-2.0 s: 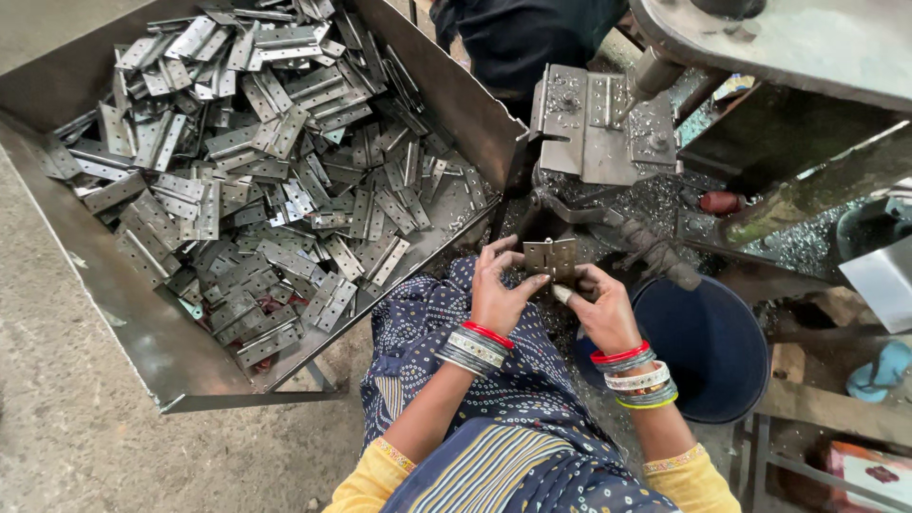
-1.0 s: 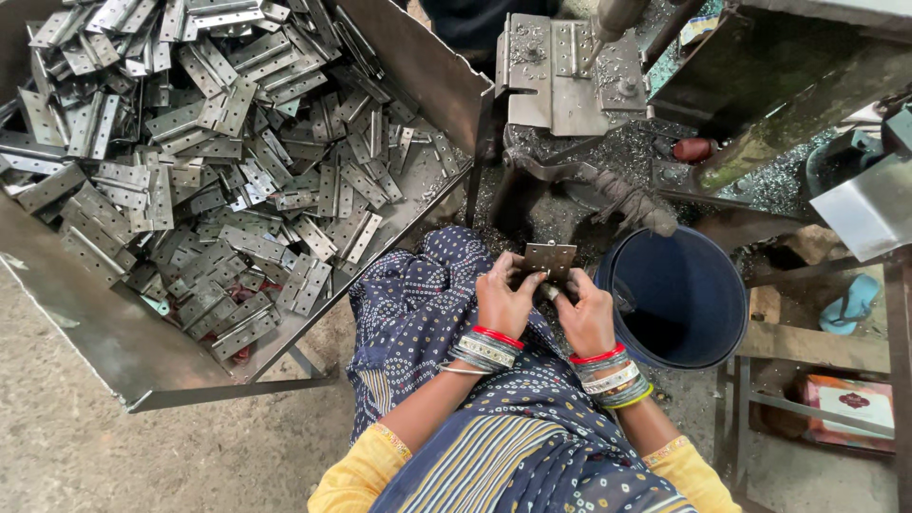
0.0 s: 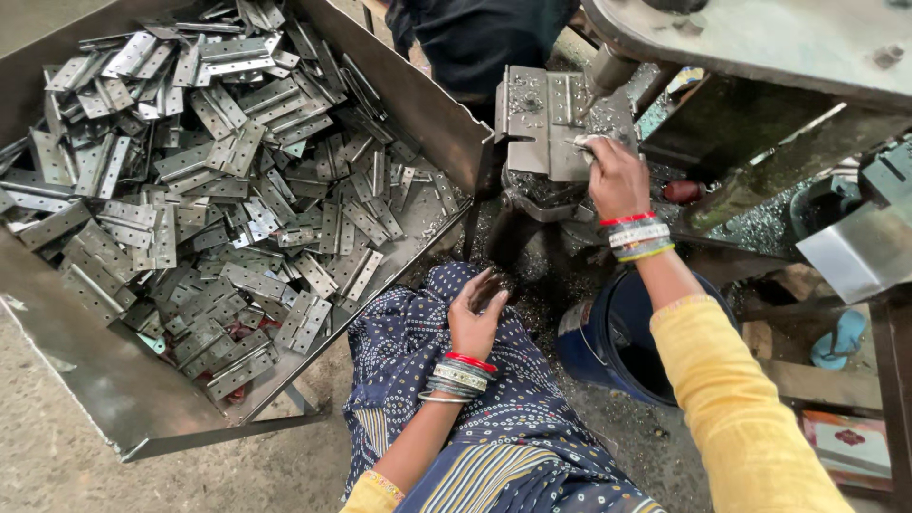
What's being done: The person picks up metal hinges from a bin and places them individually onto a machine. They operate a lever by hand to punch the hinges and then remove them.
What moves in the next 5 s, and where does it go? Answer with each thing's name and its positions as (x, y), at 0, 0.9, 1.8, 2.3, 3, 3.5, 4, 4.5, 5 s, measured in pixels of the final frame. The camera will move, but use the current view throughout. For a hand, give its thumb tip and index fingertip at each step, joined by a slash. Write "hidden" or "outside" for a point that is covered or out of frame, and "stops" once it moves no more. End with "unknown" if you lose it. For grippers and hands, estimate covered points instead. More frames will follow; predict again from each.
steel hinge: (570, 157) (572, 153) (582, 161) (571, 156) (574, 144) (570, 130) (575, 123) (573, 121) (578, 111)
cloth-wrapped machine lever: (627, 246) (627, 246) (625, 249) (624, 251) (603, 297) (600, 302) (616, 276) (621, 257) (624, 260)
steel hinge: (569, 100) (569, 100) (569, 100) (569, 100) (574, 89) (569, 78) hidden hidden hidden
left hand: (504, 292)/(493, 272) (497, 301)/(498, 297) (556, 263)/(547, 253) (581, 181)/(564, 159) (575, 170)/(568, 144) (568, 172)/(561, 145) (580, 170)/(562, 134) (587, 169)/(567, 131) (594, 162)/(572, 116)
right hand: (597, 158)/(586, 142) (612, 166)/(601, 158) (591, 205)/(588, 179) (628, 283)/(654, 262) (610, 319)/(625, 303) (608, 323)/(622, 301) (622, 312)/(637, 289) (636, 295)/(655, 266) (638, 300)/(655, 273)

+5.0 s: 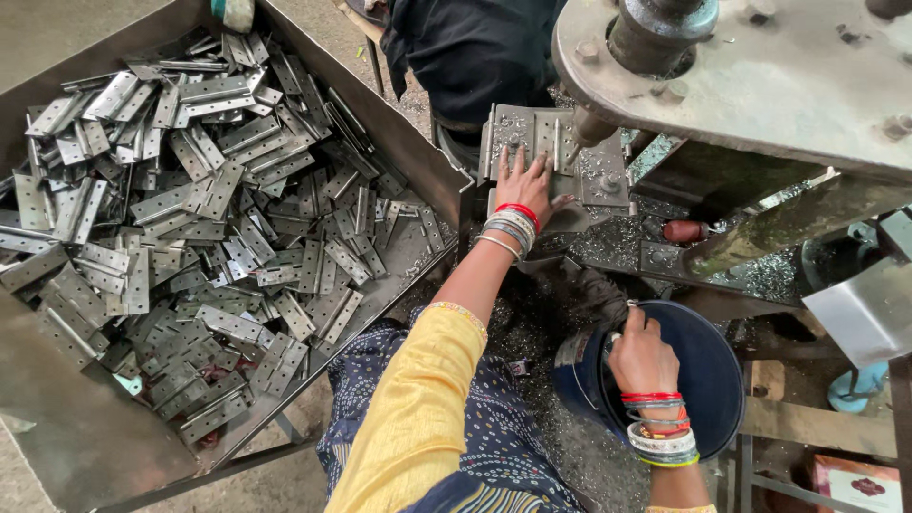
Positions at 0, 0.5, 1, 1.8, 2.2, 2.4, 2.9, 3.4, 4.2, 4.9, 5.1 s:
steel hinge: (556, 145) (556, 142) (569, 259) (547, 194) (551, 191) (550, 188) (545, 184) (553, 163) (546, 148) (550, 151) (554, 144)
cloth-wrapped machine lever: (606, 296) (599, 325) (612, 302) (629, 313) (607, 288) (604, 291) (593, 323) (592, 326) (596, 318) (602, 299) (601, 300)
left hand: (572, 197)/(550, 150) (572, 197)/(551, 149) (556, 288)/(564, 273) (537, 246)/(526, 227) (555, 220)/(543, 201) (553, 215)/(542, 200) (546, 214)/(538, 195) (541, 200)/(543, 182) (528, 193)/(531, 170) (535, 172)/(538, 171) (538, 166)/(545, 165)
right hand: (619, 340)/(636, 311) (595, 357)/(618, 331) (611, 338)/(646, 293) (548, 246)/(546, 211) (613, 321)/(639, 308) (612, 326)/(638, 313) (589, 347)/(613, 336) (590, 356)/(612, 338) (600, 352)/(614, 333) (613, 334)/(631, 305) (616, 336)/(633, 311)

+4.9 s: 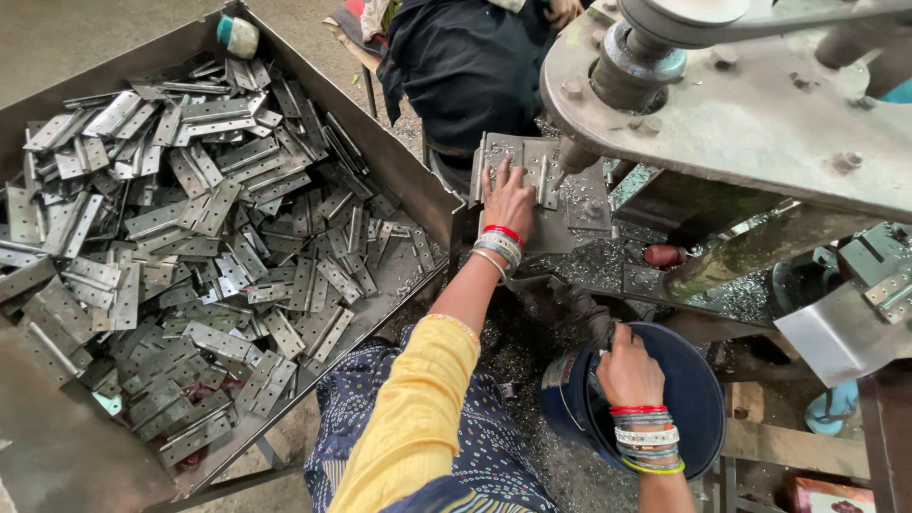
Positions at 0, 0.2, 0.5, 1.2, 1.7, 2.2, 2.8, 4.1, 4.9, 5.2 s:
steel hinge: (543, 178) (547, 171) (551, 168) (530, 160) stops
cloth-wrapped machine lever: (594, 319) (593, 321) (591, 348) (597, 324) (589, 312) hidden hidden hidden hidden hidden
steel hinge: hidden hidden hidden hidden hidden (259, 295) (245, 278) (279, 302) (308, 345) (341, 346)
left hand: (529, 197)/(532, 196) (532, 191)/(538, 191) (535, 185)/(541, 183) (318, 320)/(300, 314) (298, 301)/(290, 302) (268, 315)/(264, 304) (244, 291)/(241, 299) (278, 327)/(274, 319) (301, 360)/(304, 352) (346, 351)/(350, 348)
right hand: (605, 354)/(622, 326) (608, 357)/(624, 331) (596, 374)/(611, 354) (596, 341)/(627, 338) (595, 339)/(622, 326) (508, 279)/(527, 259) (392, 257)/(392, 247) (323, 310)/(315, 304) (347, 349)/(337, 340) (378, 388)/(360, 343)

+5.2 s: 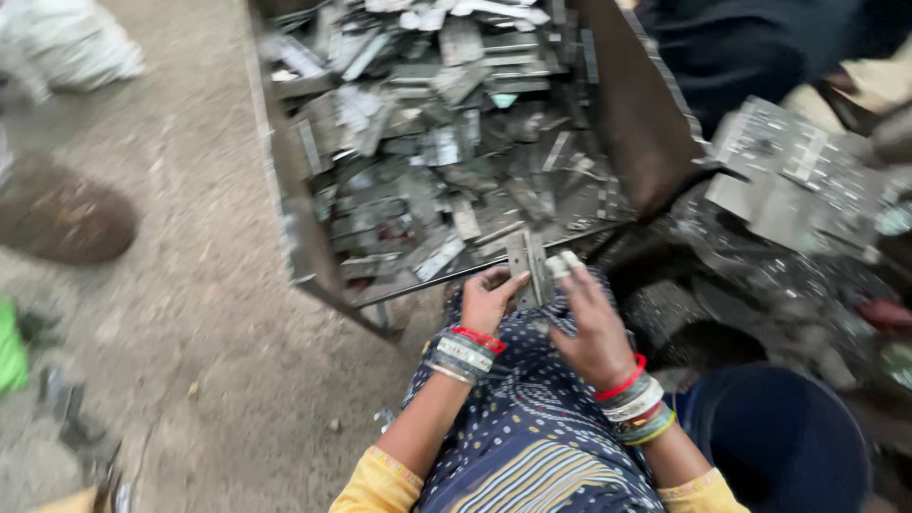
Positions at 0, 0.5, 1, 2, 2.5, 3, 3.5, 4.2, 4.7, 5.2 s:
steel hinge: (808, 155) (808, 155) (808, 155) (808, 155) (808, 155) (804, 150) (804, 134) (807, 134) (812, 128) hidden
cloth-wrapped machine lever: hidden hidden (770, 322) (770, 322) (790, 329) (729, 368) (763, 335) (739, 359) (755, 344) (744, 362)
steel hinge: (530, 269) (795, 214) (774, 213) (780, 222) (783, 212) (778, 203) (778, 188) (781, 188) (788, 181) (794, 168)
left hand: (525, 277)/(526, 276) (588, 298)/(597, 301) (535, 305)/(543, 310) (609, 317)/(609, 318) (770, 248)/(768, 221) (763, 231)/(763, 206) (759, 242)/(755, 201) (770, 244)/(762, 192) (774, 239)/(767, 189) (790, 231)/(770, 177)
right hand: (556, 319)/(563, 272) (781, 270)/(778, 232) (805, 254)/(784, 234) (759, 281)/(771, 244) (772, 358)/(824, 334) (715, 388)/(752, 379) (754, 373)/(793, 360) (733, 389)/(766, 374) (760, 386)/(789, 369) (743, 395)/(772, 381)

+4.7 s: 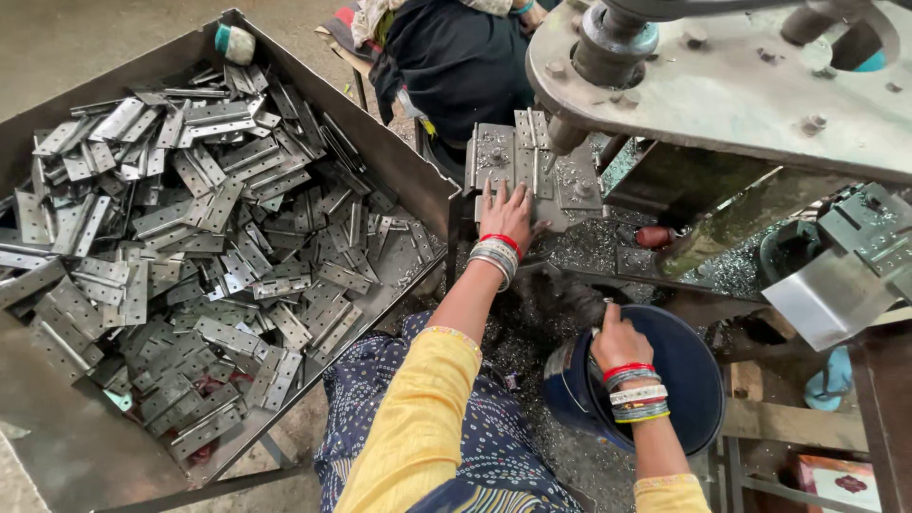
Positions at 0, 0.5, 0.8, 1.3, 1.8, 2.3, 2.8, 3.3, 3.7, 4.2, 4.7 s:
cloth-wrapped machine lever: (584, 304) (587, 319) (585, 304) (588, 312) (590, 302) (584, 294) (577, 284) (570, 276) (590, 300) (574, 332) (576, 338)
steel hinge: (536, 175) (534, 165) (535, 161) (532, 166) (539, 222) (568, 239) (546, 211) (540, 213) (541, 198) (533, 189) (536, 178)
left hand: (549, 223)/(527, 186) (554, 213)/(525, 176) (557, 207)/(528, 172) (556, 215)/(533, 182) (536, 248)/(543, 240) (526, 219)/(526, 220) (485, 242)/(488, 243) (547, 245)/(532, 230) (545, 226)/(532, 209) (536, 219)/(526, 203) (537, 212)/(529, 199)
right hand: (602, 335)/(614, 311) (598, 347)/(612, 324) (602, 339)/(615, 314) (597, 341)/(614, 319) (601, 328)/(616, 295) (598, 273)/(596, 244) (567, 245)/(549, 231) (576, 290)/(591, 253) (594, 330)/(618, 318) (573, 352)/(598, 336) (585, 354)/(598, 341)

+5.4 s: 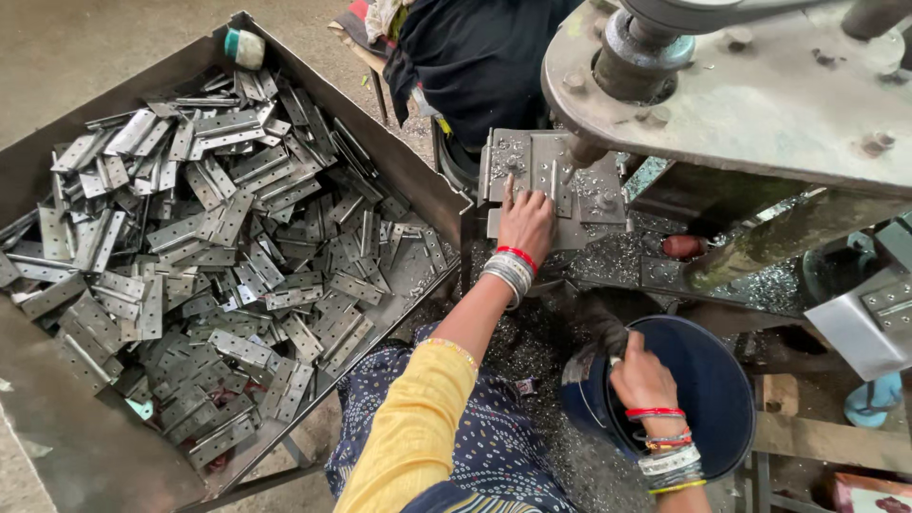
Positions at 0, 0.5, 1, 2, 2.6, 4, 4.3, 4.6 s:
cloth-wrapped machine lever: (607, 329) (594, 347) (608, 319) (604, 313) (590, 313) hidden hidden (588, 278)
steel hinge: (356, 288) (356, 288) (356, 288) (367, 285) (372, 263) (553, 216) (555, 209) (550, 216)
left hand: (543, 217)/(545, 207) (536, 211)/(540, 202) (548, 213)/(549, 189) (356, 307)/(359, 303) (386, 266)/(374, 255) (514, 239)/(523, 244) (527, 251)/(523, 243) (544, 252)/(545, 223)
right hand: (621, 363)/(635, 341) (601, 377)/(619, 351) (623, 359)/(641, 327) (617, 341)/(636, 321) (577, 337)/(606, 305) (572, 259)/(554, 230) (568, 251)/(557, 227) (587, 294)/(598, 258)

